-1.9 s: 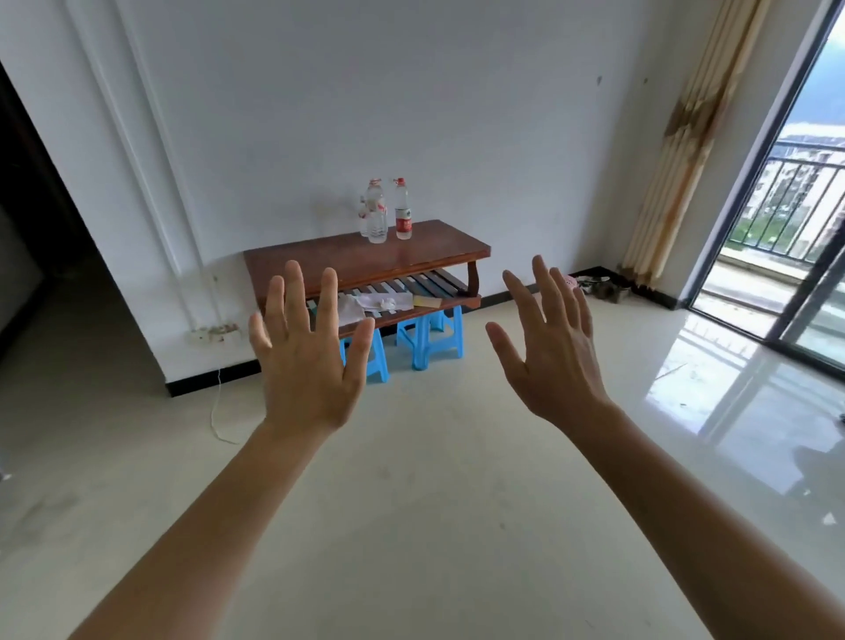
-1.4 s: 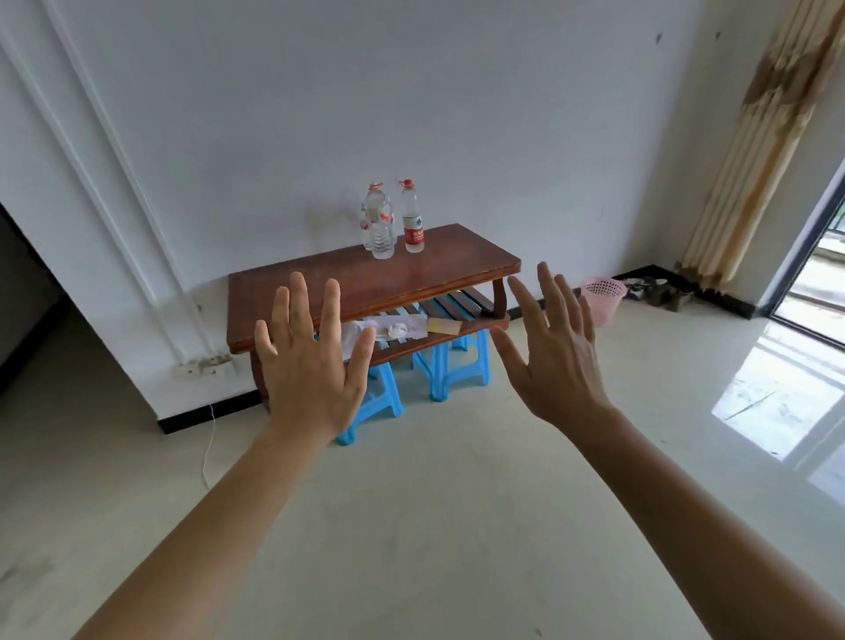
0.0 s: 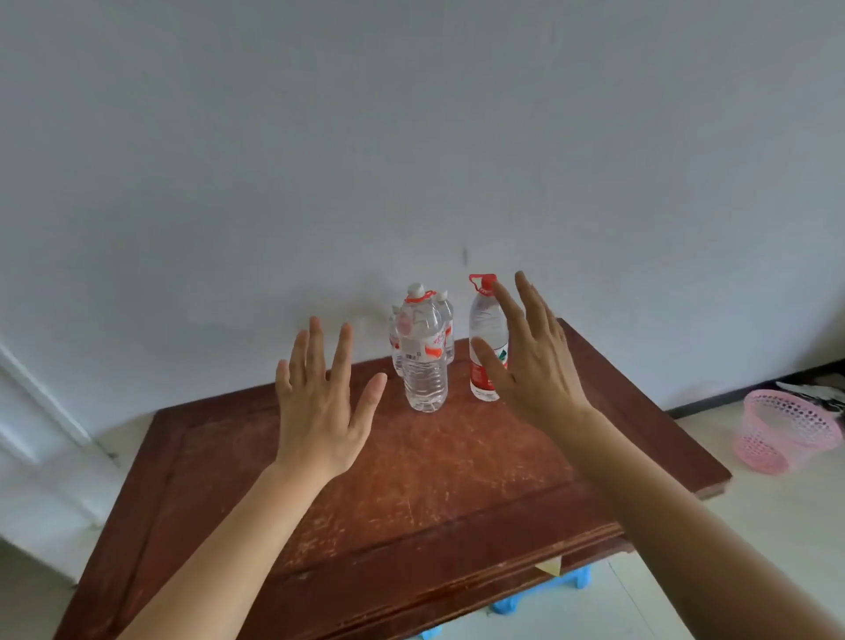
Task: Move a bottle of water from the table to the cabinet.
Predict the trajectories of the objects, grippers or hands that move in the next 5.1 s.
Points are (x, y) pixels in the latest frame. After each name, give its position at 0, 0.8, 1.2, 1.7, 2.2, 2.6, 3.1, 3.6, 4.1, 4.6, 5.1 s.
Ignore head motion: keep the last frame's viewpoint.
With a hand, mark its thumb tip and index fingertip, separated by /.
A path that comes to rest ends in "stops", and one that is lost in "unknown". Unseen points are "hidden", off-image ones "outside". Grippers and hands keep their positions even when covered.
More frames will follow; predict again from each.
large water bottle with white cap and red handle: (422, 351) (423, 357) (495, 400) (490, 442) (471, 456) (468, 462) (463, 468) (514, 410) hidden hidden hidden
left hand: (377, 375)/(345, 328) (401, 389)/(373, 350) (459, 418)/(464, 357) (468, 431)/(474, 387) (453, 456)/(447, 401) (452, 456)/(445, 399) (434, 469)/(432, 418) (441, 407)/(459, 345) unknown
right hand: (477, 337)/(497, 281) (405, 322)/(428, 295) (501, 368)/(527, 355) (531, 408)/(528, 418) (456, 423)/(480, 390) (487, 445)/(476, 392) (484, 463)/(468, 412) (526, 441)/(516, 370) unknown

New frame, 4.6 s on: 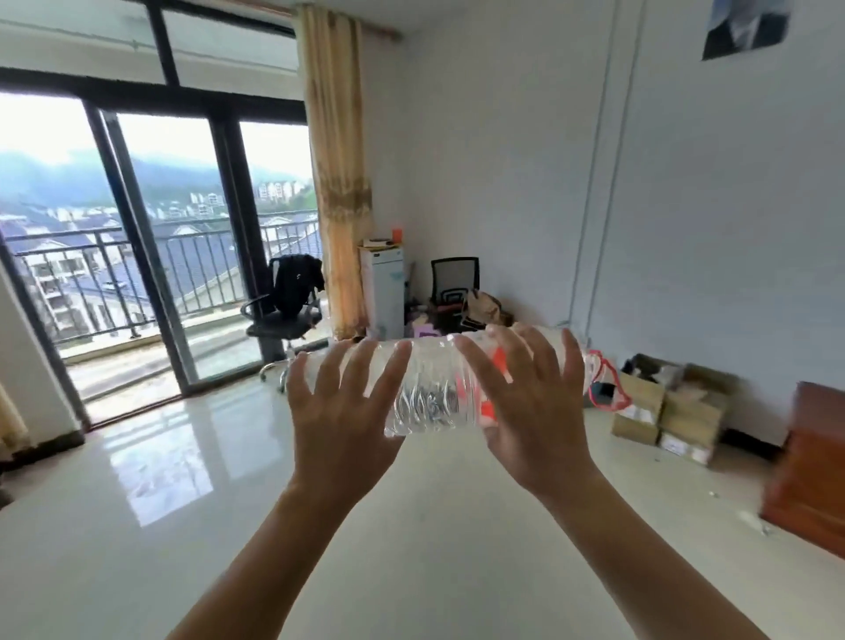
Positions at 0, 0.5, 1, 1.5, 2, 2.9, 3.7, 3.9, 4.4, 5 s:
large water bottle with white cap and red handle: (442, 384) (769, 283) outside outside outside outside outside outside outside outside
left hand: (400, 418)/(395, 339) (698, 331)/(718, 272) outside outside outside outside outside outside outside outside
right hand: (502, 404)/(469, 332) (802, 335)/(791, 271) outside outside outside outside outside outside outside outside

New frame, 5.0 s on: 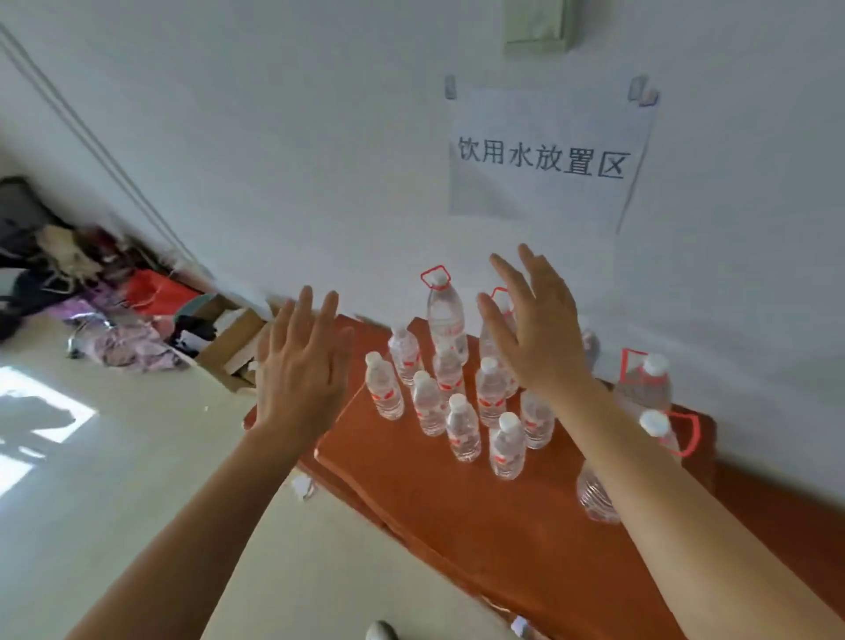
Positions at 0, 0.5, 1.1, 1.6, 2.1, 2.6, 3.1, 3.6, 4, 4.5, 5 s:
left hand: (345, 329)/(333, 296) outside unknown
right hand: (482, 295)/(491, 257) outside outside unknown

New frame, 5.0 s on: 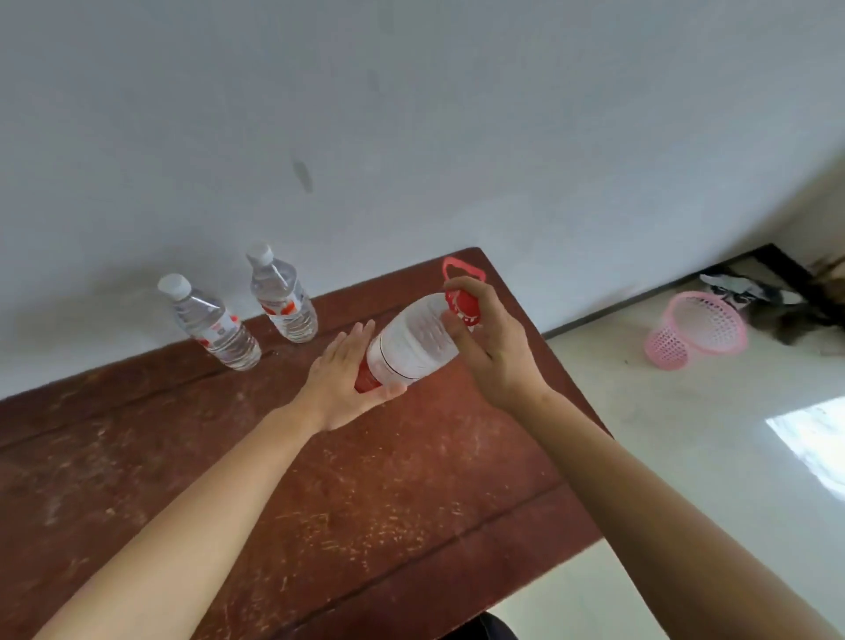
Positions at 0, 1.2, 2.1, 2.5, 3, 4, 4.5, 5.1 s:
large water bottle with red cap: (413, 342) (454, 423) (455, 515) outside hidden hidden hidden hidden
left hand: (404, 384)/(371, 320) (437, 455)/(430, 381) (409, 549)/(428, 472) outside/(587, 618) unknown
right hand: (449, 313)/(448, 288) (475, 437)/(471, 376) (472, 543)/(475, 481) outside unknown

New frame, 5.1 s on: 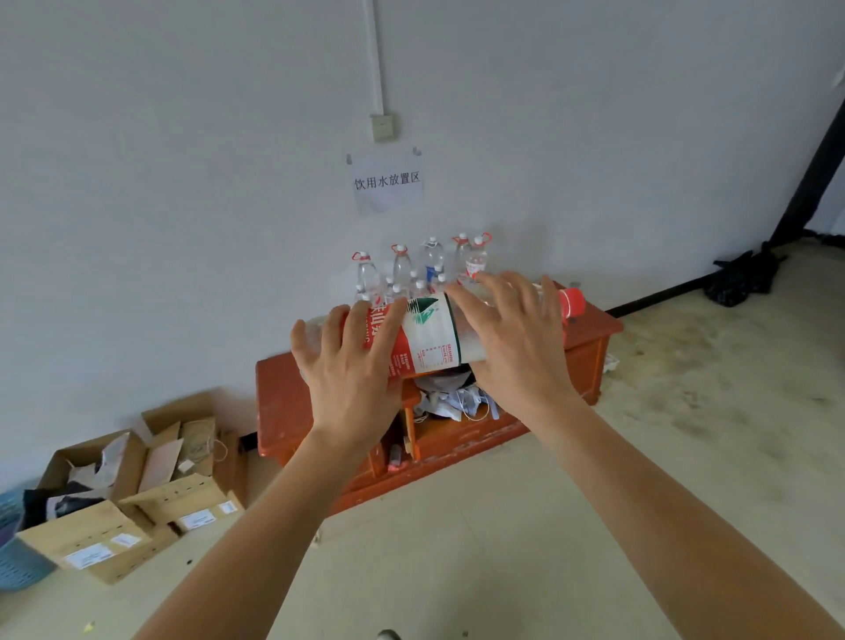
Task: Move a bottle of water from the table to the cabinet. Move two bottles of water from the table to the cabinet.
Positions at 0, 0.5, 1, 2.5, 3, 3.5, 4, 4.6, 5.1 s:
large water bottle with red cap: (440, 331) (391, 212) (418, 220) (378, 279) (382, 256) hidden hidden hidden hidden
left hand: (401, 370)/(393, 300) (387, 270)/(377, 222) (403, 270)/(394, 242) (370, 299)/(373, 309) (298, 174)/(287, 169) (126, 168)/(72, 130) unknown
right hand: (484, 358)/(456, 282) (438, 253)/(442, 205) (442, 232)/(444, 244) (382, 294)/(377, 286) (367, 173)/(365, 160) (196, 163)/(186, 125) outside unknown

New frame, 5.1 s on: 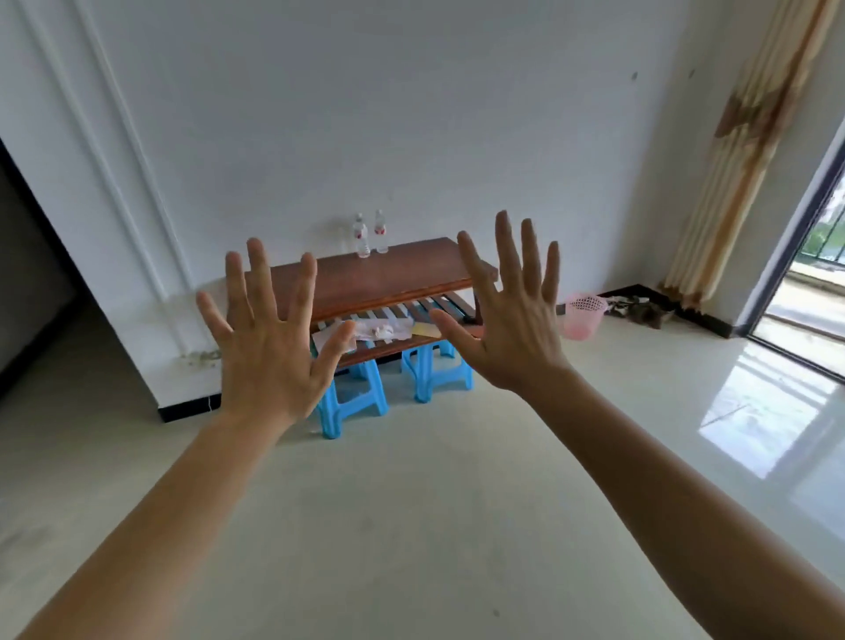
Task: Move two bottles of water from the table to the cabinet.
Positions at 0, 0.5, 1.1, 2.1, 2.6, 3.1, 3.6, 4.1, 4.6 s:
small water bottle with white cap: (360, 236) (360, 236) (360, 236) (360, 236) (361, 235) (364, 239) (366, 250) (400, 237) (484, 223)
small water bottle with white cap: (380, 232) (380, 232) (380, 232) (380, 232) (381, 231) (385, 238) (396, 245) (437, 242) (533, 231)
left hand: (348, 319)/(304, 251) (356, 221)/(331, 190) (396, 175)/(379, 157) (367, 213)/(352, 207) (366, 225)/(352, 229) (367, 228)/(356, 230) (373, 241)/(359, 241) (402, 234)/(400, 223) (488, 230)/(499, 206)
right hand: (435, 306)/(466, 231) (406, 225)/(423, 185) (427, 176)/(438, 150) (383, 214)/(392, 199) (379, 230)/(387, 225) (382, 240)/(388, 231) (390, 245)/(402, 238) (432, 243)/(444, 236) (530, 239)/(539, 216)

